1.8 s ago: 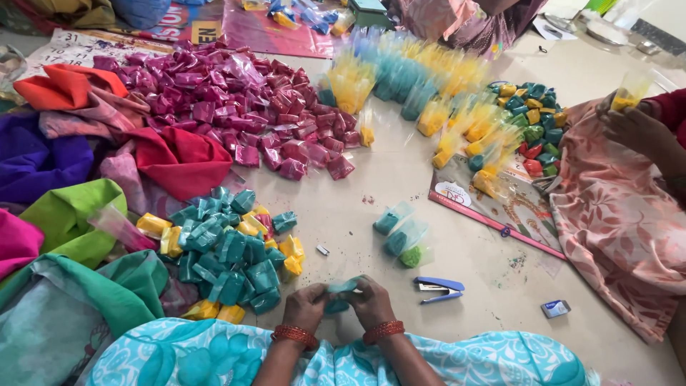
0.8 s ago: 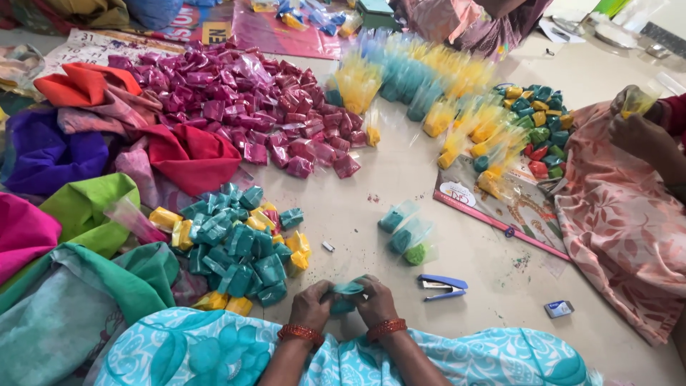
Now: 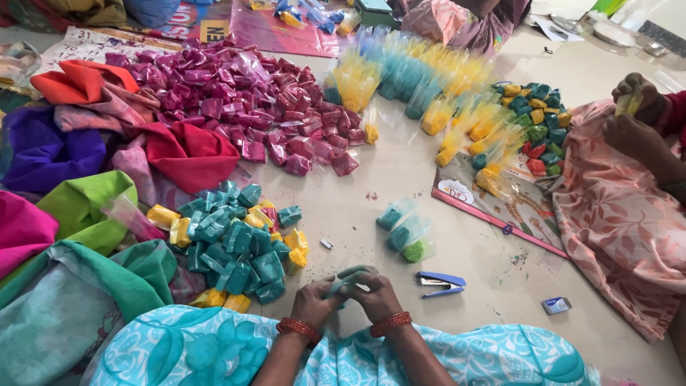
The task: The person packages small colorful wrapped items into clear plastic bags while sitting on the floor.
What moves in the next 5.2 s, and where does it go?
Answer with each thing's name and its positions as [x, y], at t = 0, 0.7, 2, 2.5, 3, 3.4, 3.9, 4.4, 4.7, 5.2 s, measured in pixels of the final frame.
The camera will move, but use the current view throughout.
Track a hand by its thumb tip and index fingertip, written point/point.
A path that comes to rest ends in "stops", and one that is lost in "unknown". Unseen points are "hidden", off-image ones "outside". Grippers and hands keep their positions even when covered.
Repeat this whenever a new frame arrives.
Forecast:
teal powder packet: [341, 289] [343, 294] [342, 302] [343, 301] [343, 296] [350, 301] [349, 302] [343, 301] stops
left hand: [345, 295]/[343, 289] [348, 300]/[344, 292] [336, 305]/[330, 296] [335, 307]/[331, 295] [339, 288]/[337, 287] [334, 283]/[338, 285] [342, 290]/[342, 287] [337, 286]/[335, 281] [331, 286]/[333, 281] [334, 287]/[329, 273]
right hand: [344, 289]/[343, 284] [346, 291]/[347, 290] [348, 303]/[352, 292] [350, 304]/[355, 299] [350, 291]/[353, 291] [354, 286]/[350, 279] stops

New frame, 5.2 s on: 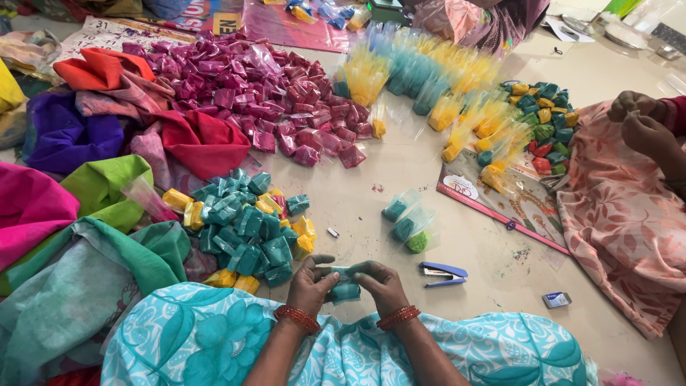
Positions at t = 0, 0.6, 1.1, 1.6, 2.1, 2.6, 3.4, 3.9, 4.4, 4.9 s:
teal powder packet: [344, 286] [345, 286] [345, 290] [341, 289] [344, 284] [343, 287] [348, 287] [349, 293] [327, 254] hidden
blue stapler: [444, 273] [444, 273] [444, 273] [444, 273] [444, 273] [439, 275] [362, 286] [363, 288] [417, 281] [477, 287]
left hand: [337, 275]/[332, 260] [337, 272]/[340, 276] [340, 283]/[341, 280] [337, 288]/[339, 280] [338, 287]/[336, 280] [336, 286]/[335, 282] [341, 289]/[340, 288] [342, 291]/[342, 288] [319, 264]/[314, 262] [340, 289]/[344, 264]
right hand: [360, 277]/[353, 272] [358, 279]/[357, 275] [366, 281]/[358, 277] [350, 291]/[349, 285] [349, 287]/[351, 284] [441, 286]/[440, 275] [354, 297]/[353, 266] [358, 294]/[355, 283] [407, 285]/[412, 273] [422, 242]/[421, 239]

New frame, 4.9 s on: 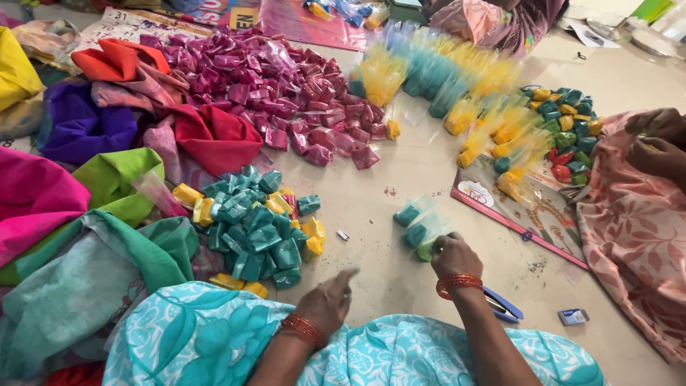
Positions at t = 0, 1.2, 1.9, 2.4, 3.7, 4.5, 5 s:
green powder packet: [428, 251] [350, 288] [378, 276] [375, 278] [399, 302] [390, 285] [395, 294]
left hand: [347, 297]/[353, 271] [318, 261]/[350, 265] [320, 277]/[330, 279] [331, 271]/[338, 275] [391, 289]/[400, 283] [378, 270]/[386, 269] [383, 270]/[390, 262]
right hand: [435, 251]/[434, 248] [372, 279]/[371, 278] [390, 264]/[391, 264] [385, 270]/[389, 273] [400, 265]/[402, 255] [432, 227]/[433, 221] [410, 271]/[414, 246]

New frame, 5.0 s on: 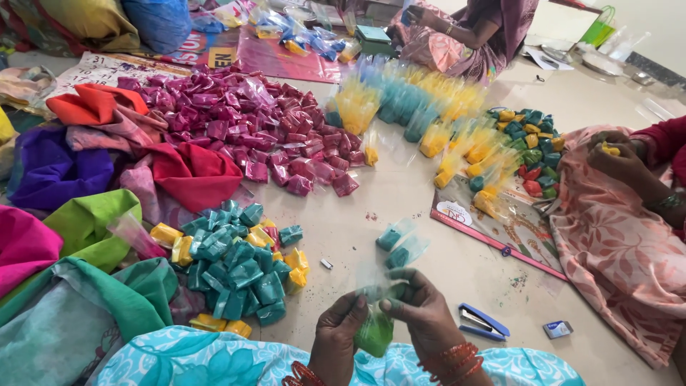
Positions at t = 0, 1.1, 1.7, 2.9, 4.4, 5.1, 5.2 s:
green powder packet: [374, 327] [361, 320] [366, 343] [363, 321] [344, 304] [334, 292] [336, 291]
left hand: [362, 302]/[369, 294] [345, 297]/[353, 291] [353, 305]/[374, 291] [363, 301]/[366, 297] [336, 301]/[330, 299] [328, 289]/[325, 283] [328, 288]/[326, 283]
right hand: [387, 303]/[390, 276] [391, 308]/[395, 298] [382, 329]/[376, 317] [378, 320]/[386, 308] [349, 307]/[351, 297] [354, 294]/[345, 287] [354, 291]/[346, 285]

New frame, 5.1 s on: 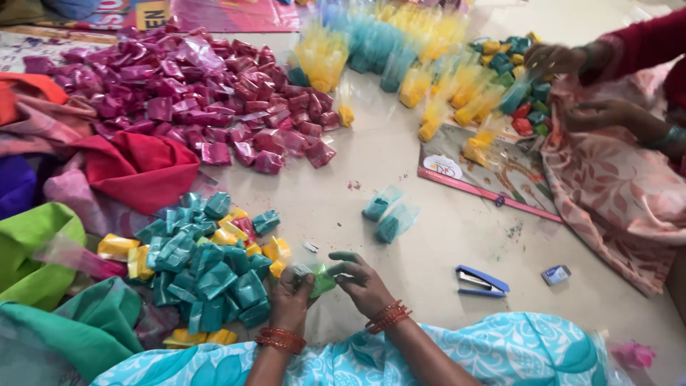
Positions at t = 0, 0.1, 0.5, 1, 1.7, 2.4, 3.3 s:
green powder packet: [318, 281] [320, 280] [320, 281] [331, 292] [330, 298] [329, 299] [321, 289]
left hand: [311, 277]/[308, 271] [311, 276]/[309, 271] [313, 276]/[310, 272] [324, 296]/[315, 287] [313, 302]/[315, 293] [323, 302]/[311, 296] [314, 283]/[311, 276]
right hand: [339, 281]/[329, 275] [339, 278]/[330, 273] [341, 279]/[330, 278] [336, 288]/[337, 280] [337, 296]/[333, 284] [334, 296]/[340, 285] [334, 279]/[328, 272]

